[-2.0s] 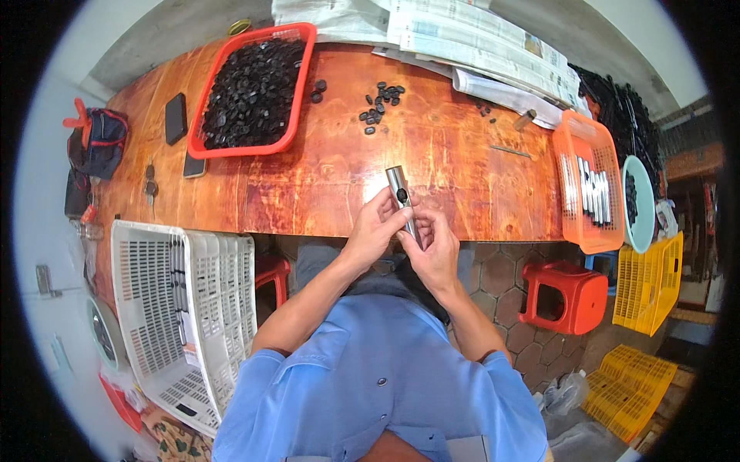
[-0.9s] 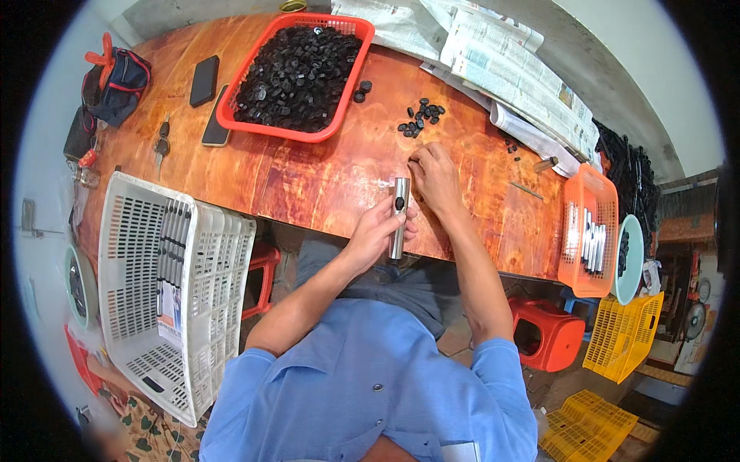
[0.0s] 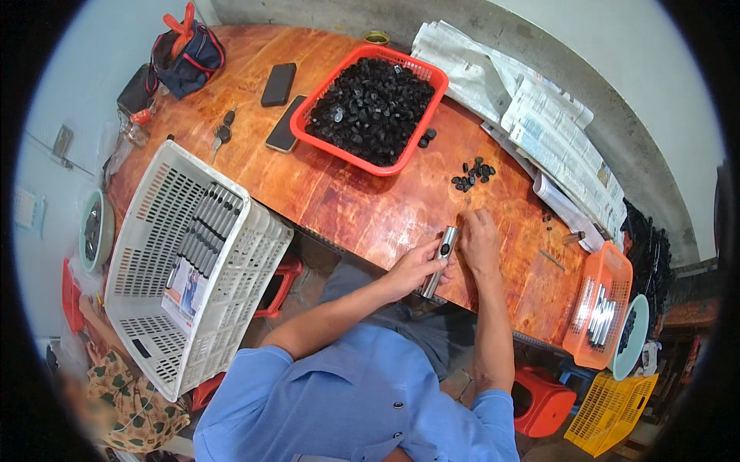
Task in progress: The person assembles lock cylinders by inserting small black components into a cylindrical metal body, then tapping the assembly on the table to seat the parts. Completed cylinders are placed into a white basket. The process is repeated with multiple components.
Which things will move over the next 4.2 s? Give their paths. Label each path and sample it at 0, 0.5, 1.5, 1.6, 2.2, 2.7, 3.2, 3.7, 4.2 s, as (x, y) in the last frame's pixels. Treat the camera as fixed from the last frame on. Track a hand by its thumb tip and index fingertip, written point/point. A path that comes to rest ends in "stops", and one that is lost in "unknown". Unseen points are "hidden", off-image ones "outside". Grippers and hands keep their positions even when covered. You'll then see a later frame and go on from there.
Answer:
silver metal cylinder body: (441, 262) (408, 249) (429, 254) (429, 254) (423, 263) (429, 289) (429, 285) (438, 274) (435, 276)
small black oval piece: hidden (437, 235) (450, 244) (449, 244) hidden hidden hidden hidden hidden
left hand: (445, 258)/(452, 246) (411, 244)/(418, 235) (433, 250)/(441, 236) (434, 251)/(441, 236) (425, 247)/(435, 242) (440, 266)/(447, 281) (442, 263)/(443, 281) (448, 261)/(447, 273) (447, 255)/(443, 275)
right hand: (468, 220)/(465, 216) (448, 244)/(448, 233) (452, 253)/(455, 242) (450, 252)/(454, 241) (434, 261)/(439, 247) (451, 264)/(449, 255) (452, 261)/(448, 252) (462, 256)/(466, 242) (460, 261)/(461, 247)

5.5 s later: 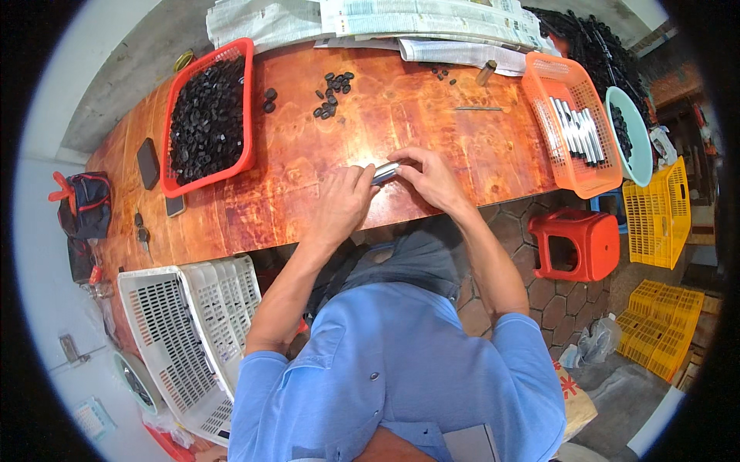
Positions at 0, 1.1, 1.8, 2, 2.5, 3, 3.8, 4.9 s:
silver metal cylinder body: (370, 179) (368, 187) (361, 189) (361, 193) (365, 188) (364, 191) (349, 186) (352, 189)
left hand: (374, 191)/(373, 169) (376, 195)/(375, 176) (372, 197)/(369, 180) (372, 198)/(369, 184) (374, 196)/(371, 179) (374, 199)/(370, 183) (343, 164)/(364, 169) (349, 163)/(367, 175)
right hand: (400, 169)/(394, 161) (395, 178)/(399, 170) (368, 150)/(379, 126) (367, 154)/(379, 129) (374, 150)/(384, 125) (373, 150)/(383, 123) (393, 126)/(392, 125) (381, 130)/(383, 127)

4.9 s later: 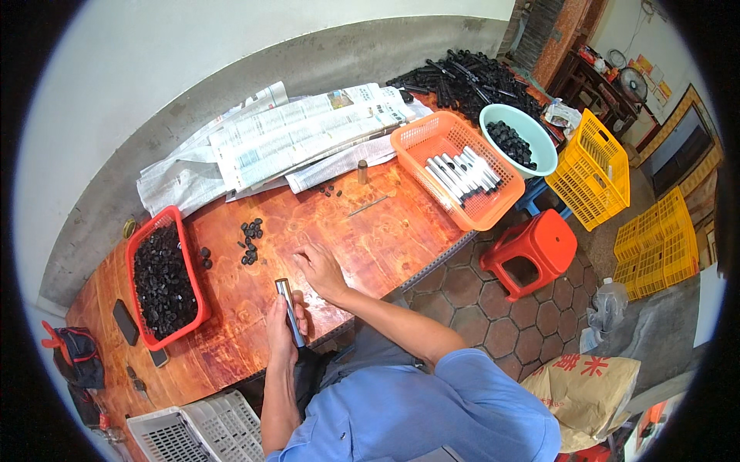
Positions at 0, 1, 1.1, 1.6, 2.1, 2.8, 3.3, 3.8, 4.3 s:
silver metal cylinder body: (290, 313) (289, 298) (286, 301) (296, 309) (297, 314) (298, 315) (315, 316) (303, 312) (308, 311)
left hand: (280, 294)/(298, 298) (294, 297)/(281, 282) (293, 299)/(282, 284) (285, 296)/(301, 291) (283, 300)/(305, 300) (293, 303)/(309, 306) (329, 324)/(319, 308) (301, 305)/(300, 286) (311, 308)/(303, 291)
right hand: (297, 257)/(299, 253) (295, 290)/(294, 284) (294, 290)/(293, 287) (318, 274)/(314, 279) (321, 288)/(319, 291) stops

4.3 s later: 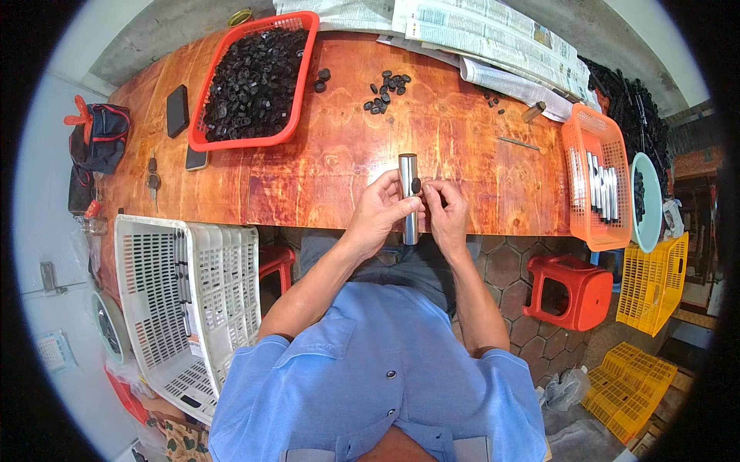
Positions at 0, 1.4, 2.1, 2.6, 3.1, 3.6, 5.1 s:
silver metal cylinder body: (409, 199) (397, 191) (392, 194) stops
small black oval piece: hidden (434, 178) hidden hidden (398, 142) stops
small black oval piece: (400, 90) (400, 90) (400, 90) (400, 90) (401, 91) hidden (390, 182)
left hand: (417, 199)/(416, 176) (402, 183)/(410, 176) (392, 186)/(401, 177) (391, 187)/(399, 175) (392, 189)/(399, 172) (393, 189)/(400, 170) (384, 183)/(396, 167)
right hand: (427, 186)/(423, 188) (436, 186)/(438, 176) (435, 176)/(432, 170) (427, 168)/(426, 161) (410, 102)/(404, 91) (434, 128)/(428, 120) (399, 188)/(399, 175)

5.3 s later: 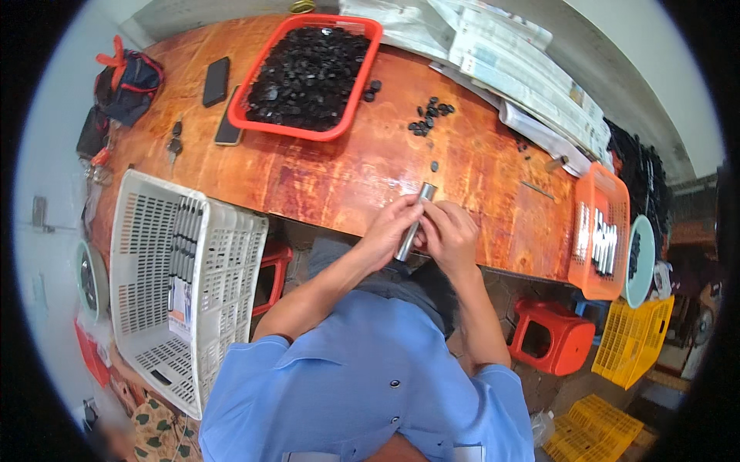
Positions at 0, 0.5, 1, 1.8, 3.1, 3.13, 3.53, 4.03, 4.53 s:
silver metal cylinder body: (415, 222) (423, 252) (425, 246) (424, 203) (423, 211) (423, 211) (426, 212) stops
left hand: (417, 205)/(428, 200) (432, 223)/(444, 242) (439, 229)/(443, 240) (432, 215)/(443, 194) (431, 223)/(437, 203) stops
right hand: (428, 215)/(431, 201) (444, 218)/(441, 208) (453, 219)/(451, 203) (458, 209)/(458, 198) (450, 178)/(465, 165) (450, 178)/(465, 165) (451, 182)/(466, 166) (453, 180)/(471, 163) (453, 179)/(470, 159)

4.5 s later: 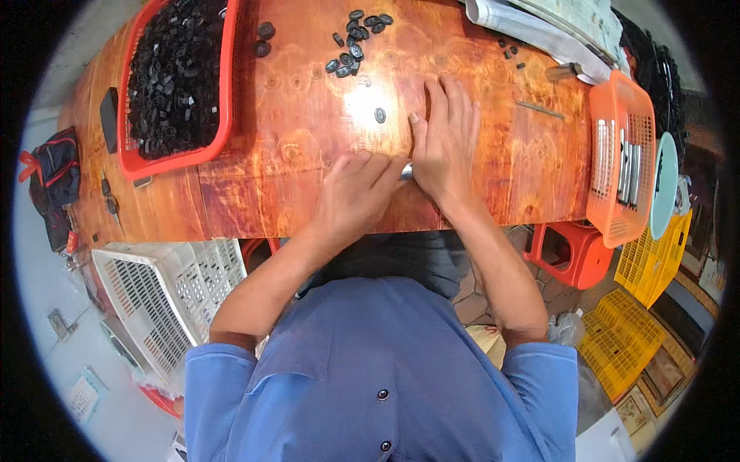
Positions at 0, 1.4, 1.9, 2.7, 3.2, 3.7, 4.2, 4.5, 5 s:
silver metal cylinder body: (392, 172) (377, 168) (385, 182) (376, 182) (371, 188) (377, 185) (374, 181) (382, 171) (401, 159)
left hand: (397, 187)/(403, 165) (369, 134)/(398, 141) (386, 143)/(408, 161) (365, 143)/(399, 163) (379, 151)/(394, 163) (371, 147)/(398, 170) (379, 151)/(395, 164) (393, 147)/(402, 158) (421, 156)/(414, 140)
right hand: (416, 118)/(434, 86) (447, 93)/(449, 83) (439, 94)/(441, 85) (433, 99)/(440, 88) (434, 103)/(439, 90) unknown

